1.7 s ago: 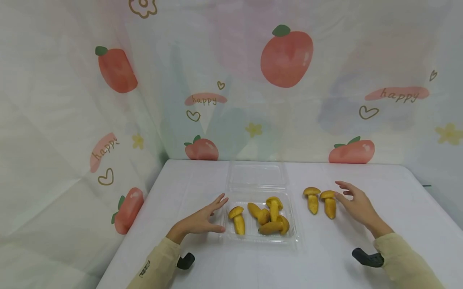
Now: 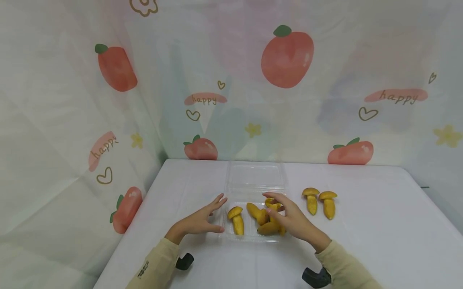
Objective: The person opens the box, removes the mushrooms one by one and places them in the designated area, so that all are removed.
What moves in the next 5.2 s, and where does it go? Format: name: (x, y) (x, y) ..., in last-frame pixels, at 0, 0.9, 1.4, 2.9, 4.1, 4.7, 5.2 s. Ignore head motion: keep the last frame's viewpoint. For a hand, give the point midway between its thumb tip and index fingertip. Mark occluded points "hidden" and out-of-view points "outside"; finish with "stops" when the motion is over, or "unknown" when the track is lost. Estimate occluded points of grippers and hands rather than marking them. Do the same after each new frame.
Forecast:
yellow mushroom: (237, 220) (237, 220) (237, 220) (237, 220) (272, 209) (294, 209) (310, 204)
right hand: (273, 201) (252, 210) (242, 217) (241, 217) (275, 207) (295, 205) (311, 201)

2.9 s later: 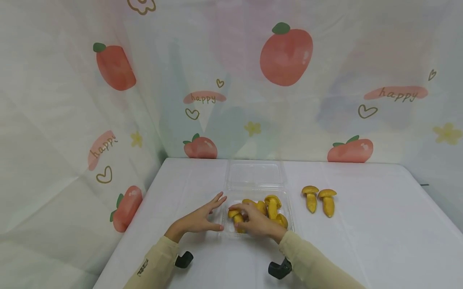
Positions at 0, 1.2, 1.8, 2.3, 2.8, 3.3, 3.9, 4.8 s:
yellow mushroom: (237, 218) (272, 207) (293, 207) (309, 202) (322, 201) (332, 202) (344, 202) (349, 204)
right hand: (240, 216) (274, 206) (294, 203) (310, 200) (325, 199) (335, 197) (346, 197) (351, 199)

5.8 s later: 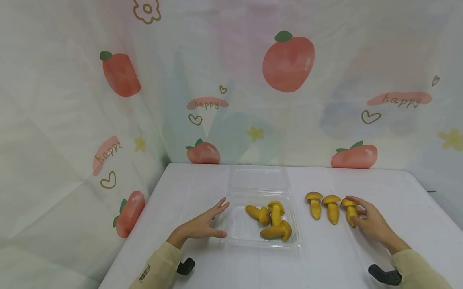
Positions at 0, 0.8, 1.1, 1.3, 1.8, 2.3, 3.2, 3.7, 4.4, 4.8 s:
right hand: (354, 207) (355, 205) (357, 203) (361, 199) (349, 196) (329, 203) (309, 210) (297, 216) (289, 221) (289, 224)

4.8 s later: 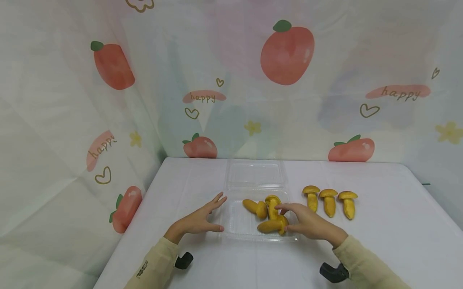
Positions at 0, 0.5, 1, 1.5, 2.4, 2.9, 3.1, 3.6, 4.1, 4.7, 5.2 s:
darker yellow mushroom: (275, 226) (277, 216) (277, 212) (276, 207) (295, 202) (307, 202) (312, 201) (329, 198) (346, 199) (363, 199) (371, 201)
right hand: (286, 218) (291, 211) (291, 218) (291, 211) (303, 188) (308, 188) (312, 189) (331, 185) (348, 186) (368, 188) (377, 188)

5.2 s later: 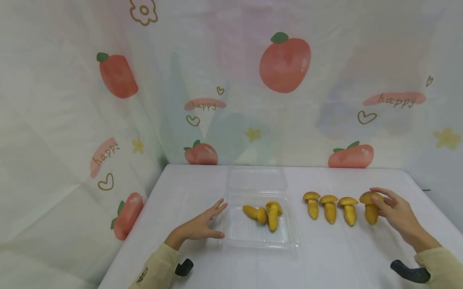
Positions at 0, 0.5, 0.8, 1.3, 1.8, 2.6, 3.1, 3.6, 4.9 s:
right hand: (376, 193) (379, 196) (379, 197) (378, 197) (378, 198) (384, 196) (379, 187) (358, 187) (310, 203)

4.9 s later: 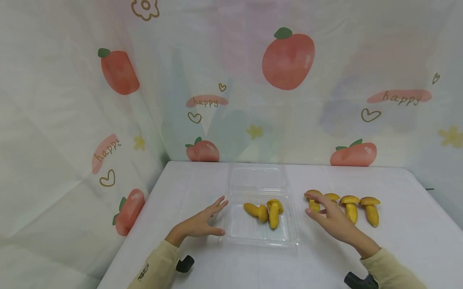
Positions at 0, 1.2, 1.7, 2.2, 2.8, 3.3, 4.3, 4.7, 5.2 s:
yellow mushroom: (274, 213) (274, 213) (273, 214) (273, 219) (276, 213) (282, 200) (305, 190) (308, 190) (313, 189)
right hand: (311, 201) (286, 206) (280, 210) (281, 216) (287, 207) (292, 196) (305, 187) (310, 185) (320, 187)

